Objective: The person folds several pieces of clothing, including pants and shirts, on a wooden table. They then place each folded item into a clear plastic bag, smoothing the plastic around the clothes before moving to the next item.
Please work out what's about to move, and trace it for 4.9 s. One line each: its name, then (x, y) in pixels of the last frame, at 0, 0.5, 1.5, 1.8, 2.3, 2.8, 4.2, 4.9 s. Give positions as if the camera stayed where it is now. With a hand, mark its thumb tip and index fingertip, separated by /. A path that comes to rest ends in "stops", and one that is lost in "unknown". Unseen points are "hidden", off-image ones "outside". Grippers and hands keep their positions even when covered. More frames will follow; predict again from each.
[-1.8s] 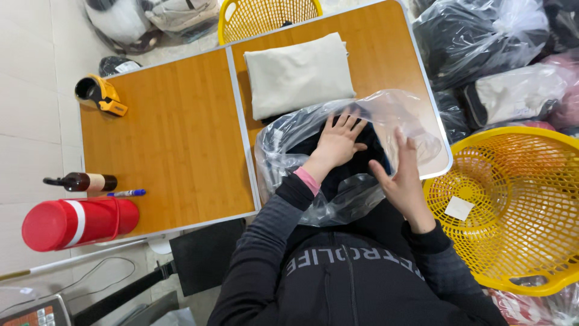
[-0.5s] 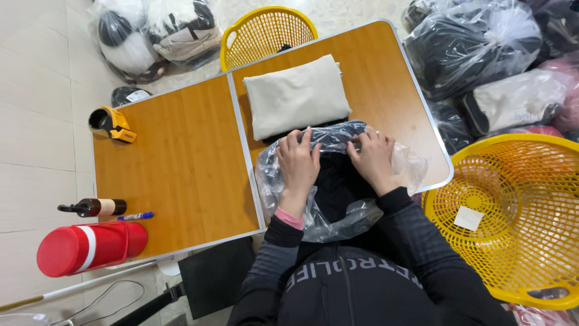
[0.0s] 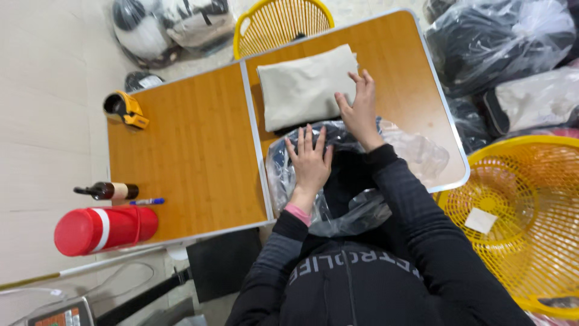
left hand: (331, 148)/(323, 129) (339, 139)/(323, 113) (335, 123)/(327, 114) stops

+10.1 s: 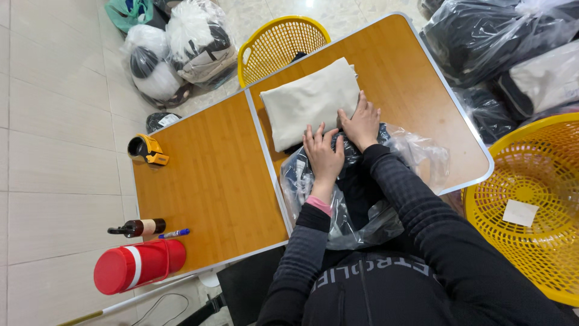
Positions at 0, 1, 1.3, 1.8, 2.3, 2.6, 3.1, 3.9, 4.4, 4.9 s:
left hand: (341, 138)/(336, 130) (342, 138)/(336, 131) (342, 137)/(337, 130) (342, 138)/(337, 131) (343, 138)/(337, 131) (343, 139)/(338, 132) (344, 142)/(338, 135) (344, 148)/(340, 141) stops
right hand: (340, 112)/(364, 91) (340, 113)/(369, 92) (340, 113)/(369, 91) (347, 109)/(371, 91) (348, 109)/(370, 90) (348, 110)/(372, 90) (348, 111)/(383, 88) (349, 120)/(380, 97) stops

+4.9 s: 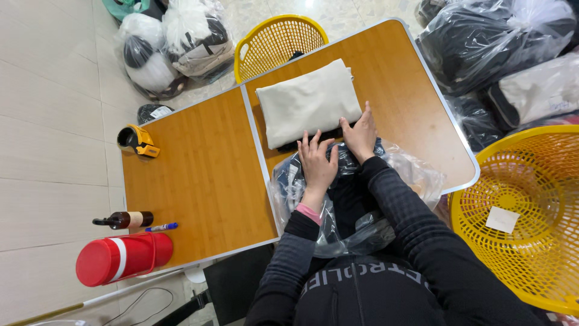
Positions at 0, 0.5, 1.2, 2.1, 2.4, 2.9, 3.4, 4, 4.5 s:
folded cream garment: (308, 103) (308, 103) (308, 103) (308, 103) (305, 105) (305, 102) (306, 84) (304, 80) (302, 115)
left hand: (337, 147)/(332, 141) (336, 148)/(332, 140) (336, 148)/(332, 141) (335, 145)/(327, 133) (323, 133)/(312, 119) (313, 140)/(311, 102) (303, 112)/(309, 94) (280, 108)/(286, 91) (266, 122)/(277, 105)
right hand: (342, 120)/(370, 102) (342, 121)/(370, 102) (342, 120)/(370, 102) (349, 119)/(369, 101) (352, 118)/(360, 106) (350, 107)/(354, 93) (332, 106)/(319, 83) (334, 88)/(329, 86) (346, 88)/(343, 85)

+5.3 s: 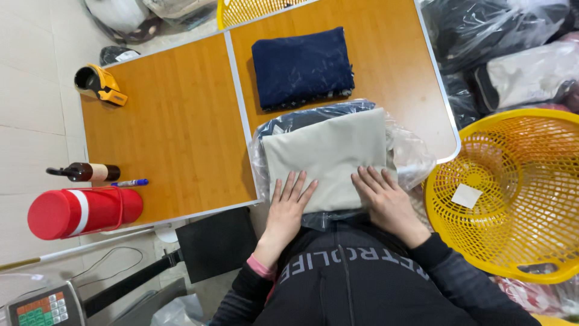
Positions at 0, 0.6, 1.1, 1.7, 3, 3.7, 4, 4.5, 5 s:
left hand: (296, 205)/(316, 179) (328, 140)/(314, 114) (328, 137)/(315, 113) (327, 136)/(315, 114) (316, 134)/(313, 115) (316, 136)/(312, 118) (314, 138)/(311, 122) (308, 125)/(300, 104) (283, 97)/(276, 69)
right hand: (372, 202)/(355, 172) (322, 138)/(333, 104) (325, 137)/(336, 105) (325, 137)/(336, 105) (321, 137)/(334, 104) (321, 139)/(334, 107) (320, 140)/(334, 108) (324, 132)/(339, 97) (326, 90)/(318, 51)

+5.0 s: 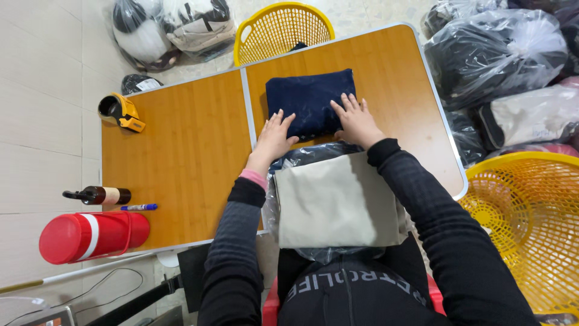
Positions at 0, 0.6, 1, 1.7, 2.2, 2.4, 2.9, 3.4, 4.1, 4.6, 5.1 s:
folded navy garment: (310, 102) (312, 101) (313, 102) (313, 116) (335, 190) (335, 195) (336, 208) (337, 207) (339, 200) stops
folded black patterned garment: hidden hidden hidden (310, 141) (310, 141) (310, 141) (310, 141) (310, 141) (310, 141) (312, 106) (306, 80)
left hand: (297, 139)/(293, 113) (292, 139)/(296, 103) (280, 130)/(293, 104) (264, 112)/(276, 98) (283, 219)/(302, 193) (291, 235)/(305, 209) (292, 246)/(308, 227) (333, 215)/(323, 187) (342, 203)/(329, 173) (293, 134)/(294, 121) (292, 149)/(293, 104)
right hand: (338, 136)/(333, 100) (346, 117)/(330, 95) (345, 109)/(332, 92) (359, 97)/(348, 89) (380, 210)/(361, 184) (384, 225)/(363, 198) (383, 247)/(361, 211) (333, 203)/(346, 170) (332, 195)/(344, 162) (339, 131)/(335, 108) (346, 130)/(327, 91)

